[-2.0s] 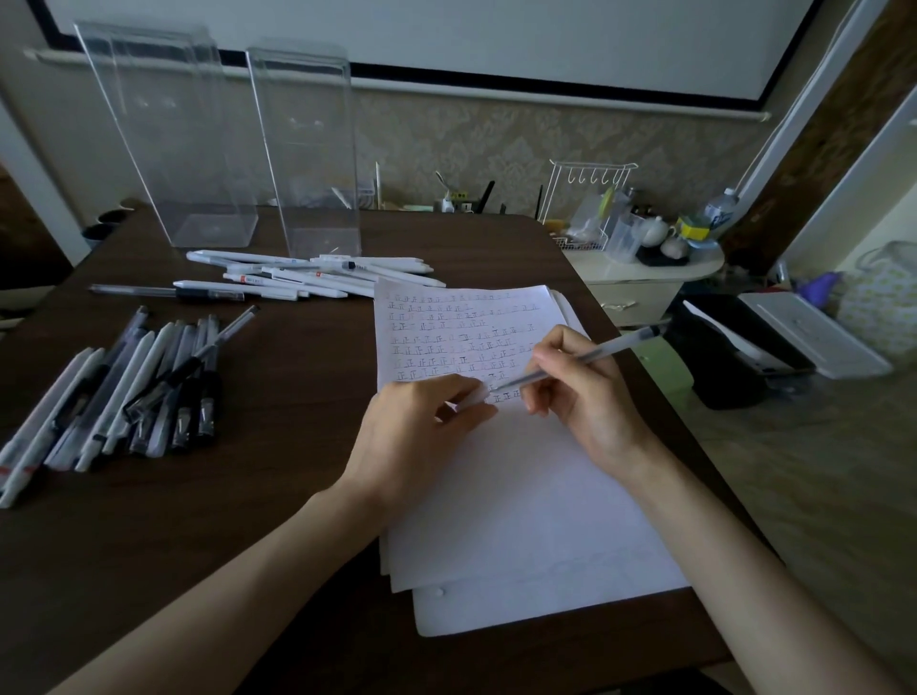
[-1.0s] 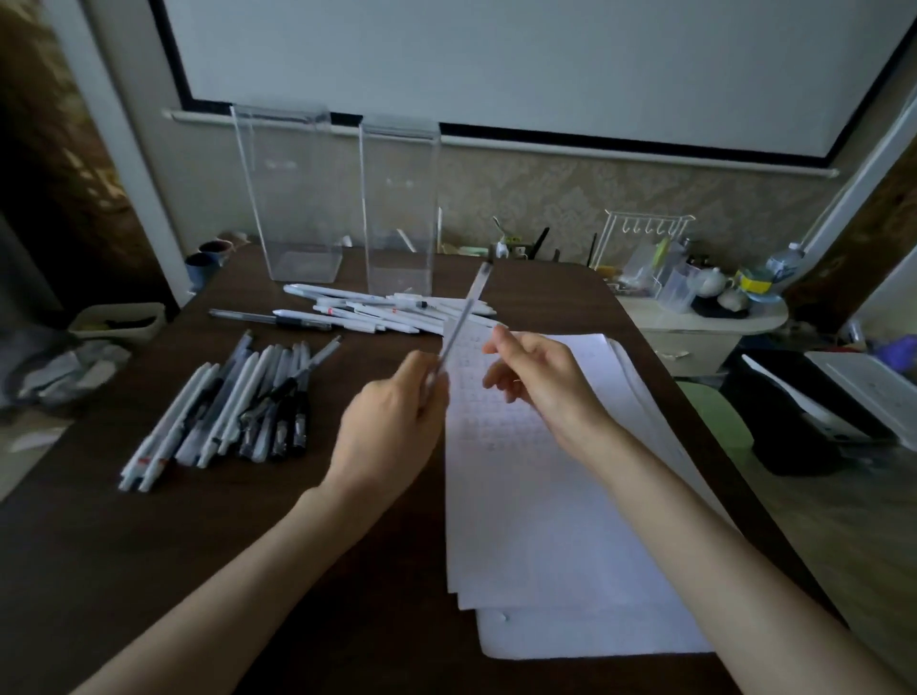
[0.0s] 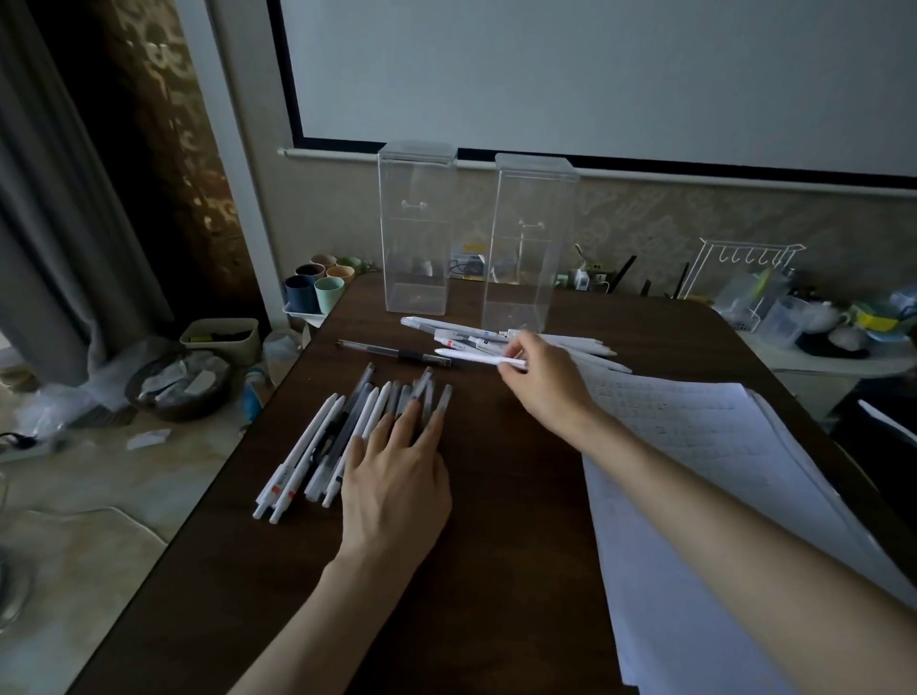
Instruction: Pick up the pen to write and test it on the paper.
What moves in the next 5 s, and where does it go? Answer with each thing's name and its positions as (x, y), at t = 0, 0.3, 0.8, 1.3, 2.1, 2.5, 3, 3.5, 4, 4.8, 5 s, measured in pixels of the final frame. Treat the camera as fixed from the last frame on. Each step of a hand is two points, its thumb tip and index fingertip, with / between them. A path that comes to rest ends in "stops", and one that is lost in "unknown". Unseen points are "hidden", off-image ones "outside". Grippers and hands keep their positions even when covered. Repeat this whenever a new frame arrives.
translucent capped gel pen: (441, 407) (450, 412) (447, 443) stops
white pen with blue label: (481, 358) (681, 384) (871, 435) outside (861, 473) (859, 473) (843, 509) (773, 517) outside hidden hidden
left hand: (446, 441)/(442, 383) (473, 457)/(458, 405) (705, 553)/(696, 546) (787, 612)/(785, 579) (787, 605)/(783, 559) (786, 607)/(780, 568) (765, 528)/(744, 493) (801, 604)/(808, 550) outside outside (725, 532)/(709, 492)
right hand: (503, 359)/(507, 355) (677, 350)/(666, 339) (850, 452)/(849, 483) (876, 416)/(794, 441) (756, 474)/(807, 490) (755, 474)/(796, 490) (735, 457)/(746, 452) (734, 460)/(726, 434) outside outside (823, 526)/(801, 519)

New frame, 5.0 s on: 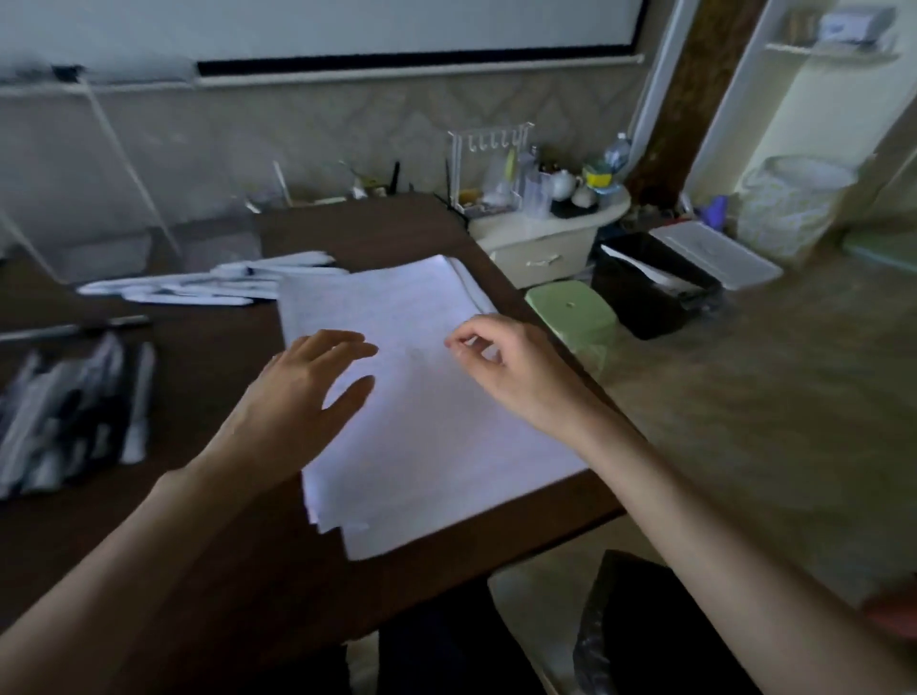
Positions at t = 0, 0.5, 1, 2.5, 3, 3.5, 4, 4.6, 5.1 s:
translucent capped gel pen: hidden hidden (151, 295) (408, 302) (470, 293) (465, 296) (464, 297) (467, 293) (417, 327)
left hand: (376, 379)/(380, 352) (252, 399)/(252, 370) (248, 397)/(252, 362) (354, 362)/(341, 345) (400, 427)/(412, 386) (399, 423)/(408, 389) (399, 424)/(409, 389) (360, 389)/(369, 345) (365, 385)/(365, 380)
right hand: (455, 345)/(448, 347) (271, 282)/(265, 281) (223, 267)/(225, 268) (396, 311)/(379, 314) (435, 323)/(457, 325) (437, 329)/(458, 325) (433, 330)/(454, 330) (414, 304)/(442, 320) (393, 309)/(401, 341)

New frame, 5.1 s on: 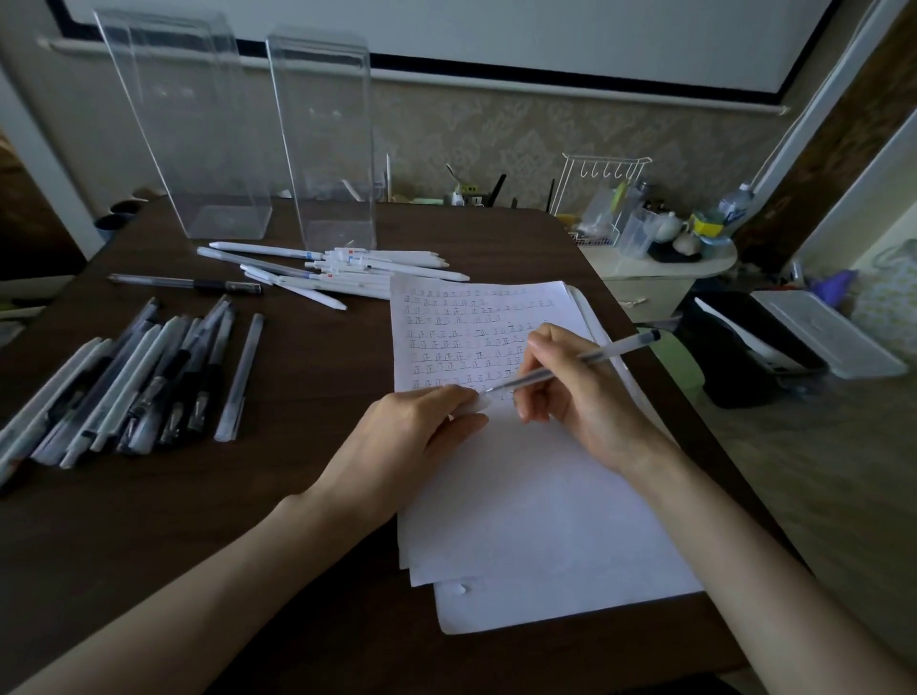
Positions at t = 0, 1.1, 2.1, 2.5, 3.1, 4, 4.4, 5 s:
translucent capped gel pen: (566, 367) (544, 374) (267, 357) (262, 360) (270, 382) stops
white retractable pen: (297, 288) (297, 288) (281, 285) (415, 318) (533, 365) (643, 353) (610, 344) (620, 336)
left hand: (483, 416)/(475, 407) (477, 407)/(471, 403) (278, 406)/(273, 348) (279, 404)/(256, 346) (534, 510)/(558, 466) (545, 504)/(554, 472) (575, 477)/(586, 427) (571, 477)/(574, 435)
right hand: (529, 336)/(531, 374) (494, 352)/(511, 388) (326, 297)/(338, 303) (477, 339)/(481, 342) (520, 364)/(519, 359) (642, 298)/(598, 304) (560, 327)/(557, 332) (558, 354)/(582, 369)

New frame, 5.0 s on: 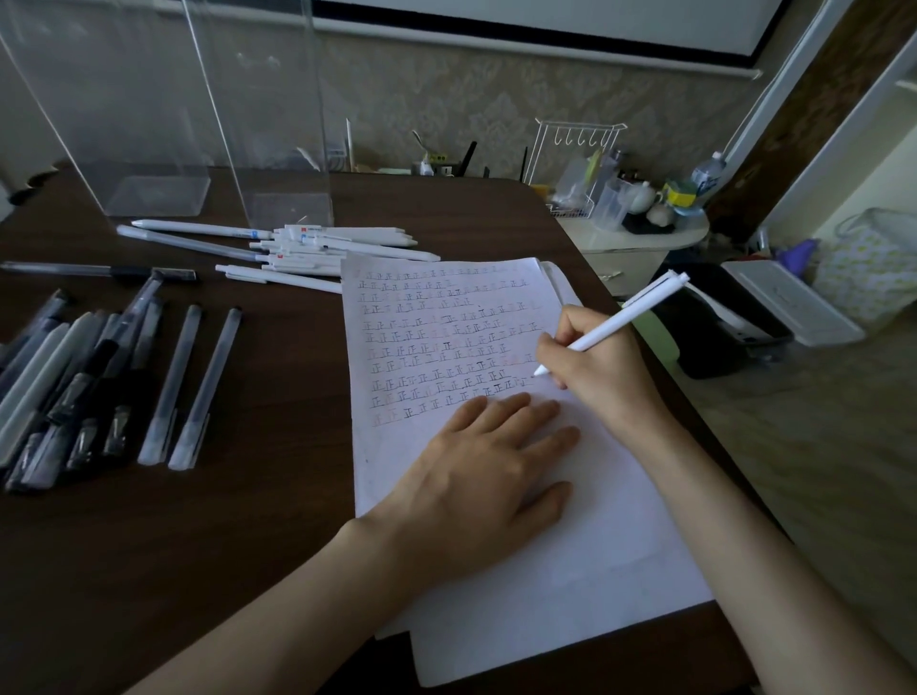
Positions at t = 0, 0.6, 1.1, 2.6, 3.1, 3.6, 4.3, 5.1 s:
white retractable pen: (612, 324) (615, 321) (635, 323) outside hidden hidden hidden hidden
white pen with black label: (281, 278) (281, 278) (281, 278) (281, 278) (281, 278) (281, 278) (250, 176) (606, 327)
left hand: (558, 482)/(560, 431) (560, 482)/(564, 429) (533, 438)/(528, 436) (856, 673)/(803, 563) (748, 516)/(693, 448) (368, 459)/(378, 390) (355, 427)/(354, 378) (551, 487)/(571, 420)
right hand: (541, 341)/(566, 358) (551, 344)/(573, 353) (539, 310)/(564, 346) outside (795, 478)/(770, 469) (399, 294)/(392, 295) (290, 218)/(288, 219) (570, 310)/(622, 352)

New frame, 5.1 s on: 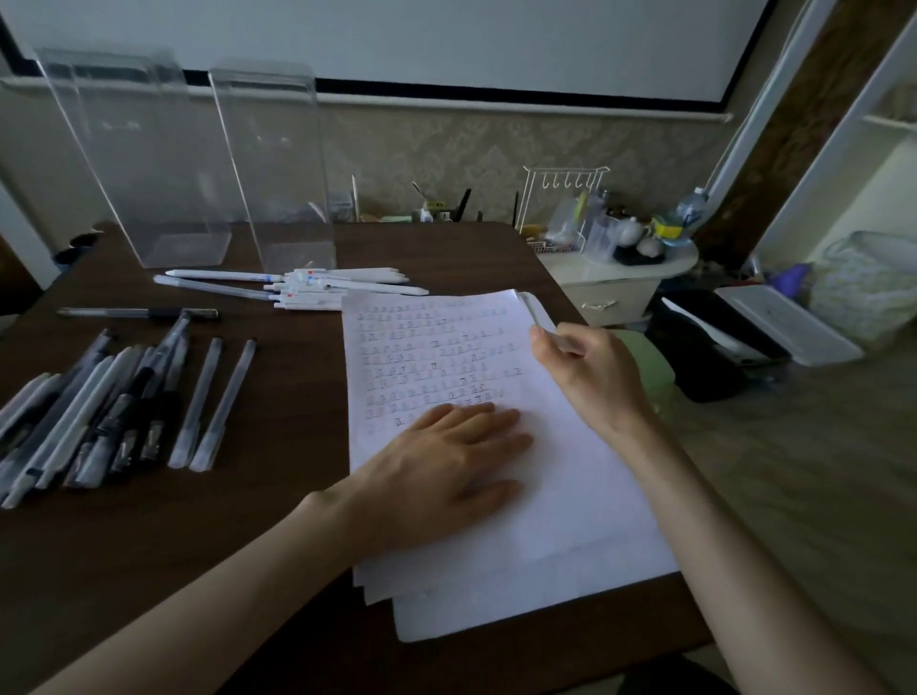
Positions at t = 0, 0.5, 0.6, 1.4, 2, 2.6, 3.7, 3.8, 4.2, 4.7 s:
white pen with black label: (562, 341) (619, 330) (601, 330) (578, 341) (576, 341) (599, 360) (344, 349) (309, 371) (282, 390) (280, 396)
left hand: (518, 479)/(539, 424) (516, 479)/(533, 426) (516, 479)/(533, 427) (517, 480)/(534, 428) (517, 480)/(534, 427) (503, 458)/(506, 436) (384, 410)/(370, 366) (342, 422)/(325, 385) (373, 458)/(383, 400) (363, 445)/(380, 420)
right hand: (530, 328)/(580, 363) (598, 296)/(559, 313) (579, 298)/(530, 331) (514, 364)/(539, 375) (515, 365)/(538, 379) (514, 336)/(530, 341) (467, 394)/(457, 367) (469, 394)/(458, 368) (404, 336)/(394, 334) (303, 301)/(315, 300)

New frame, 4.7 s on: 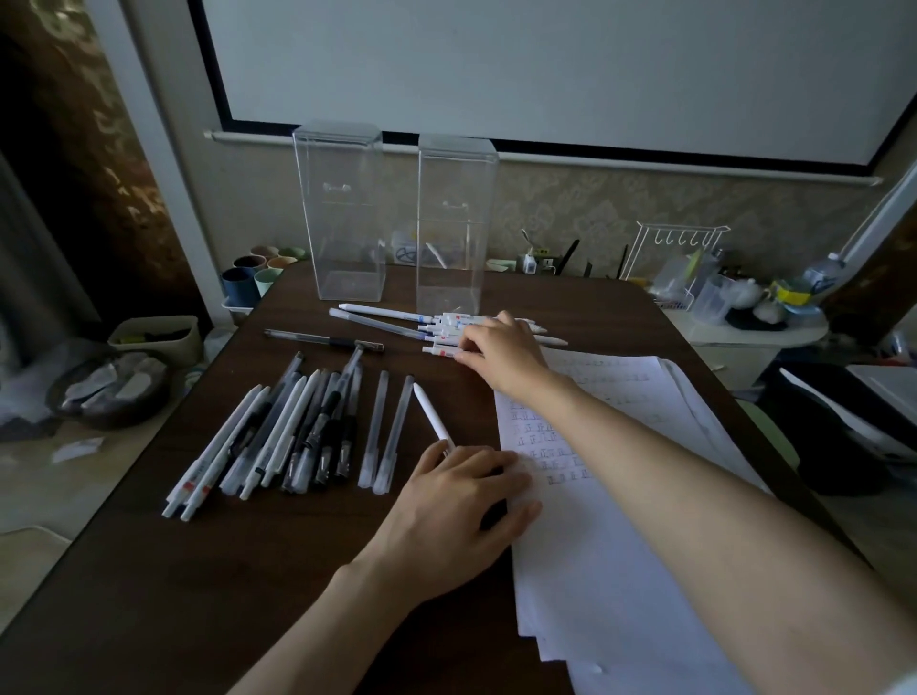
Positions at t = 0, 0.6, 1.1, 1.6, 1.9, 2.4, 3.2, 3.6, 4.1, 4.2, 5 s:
white pen with red label: (464, 354) (693, 426) (807, 439) (761, 439) (762, 435) (758, 433) (763, 432) (695, 466) (678, 490) (679, 491) (443, 424)
left hand: (536, 499)/(536, 473) (545, 514)/(538, 473) (686, 566)/(692, 526) (704, 578)/(716, 515) (693, 565)/(690, 528) (692, 564)/(687, 522) (694, 562)/(696, 519) (708, 567)/(691, 461) (684, 563)/(683, 498) (680, 559)/(682, 500) (570, 493)/(557, 451)
right hand: (456, 345)/(463, 344) (603, 427)/(645, 446) (762, 393)/(749, 377) (668, 425)/(697, 435) (680, 438)/(718, 451) (682, 440)/(715, 451) (688, 435)/(722, 449) (677, 431)/(661, 404) (640, 440)/(639, 417) (640, 442)/(643, 417) (586, 416)/(580, 408)

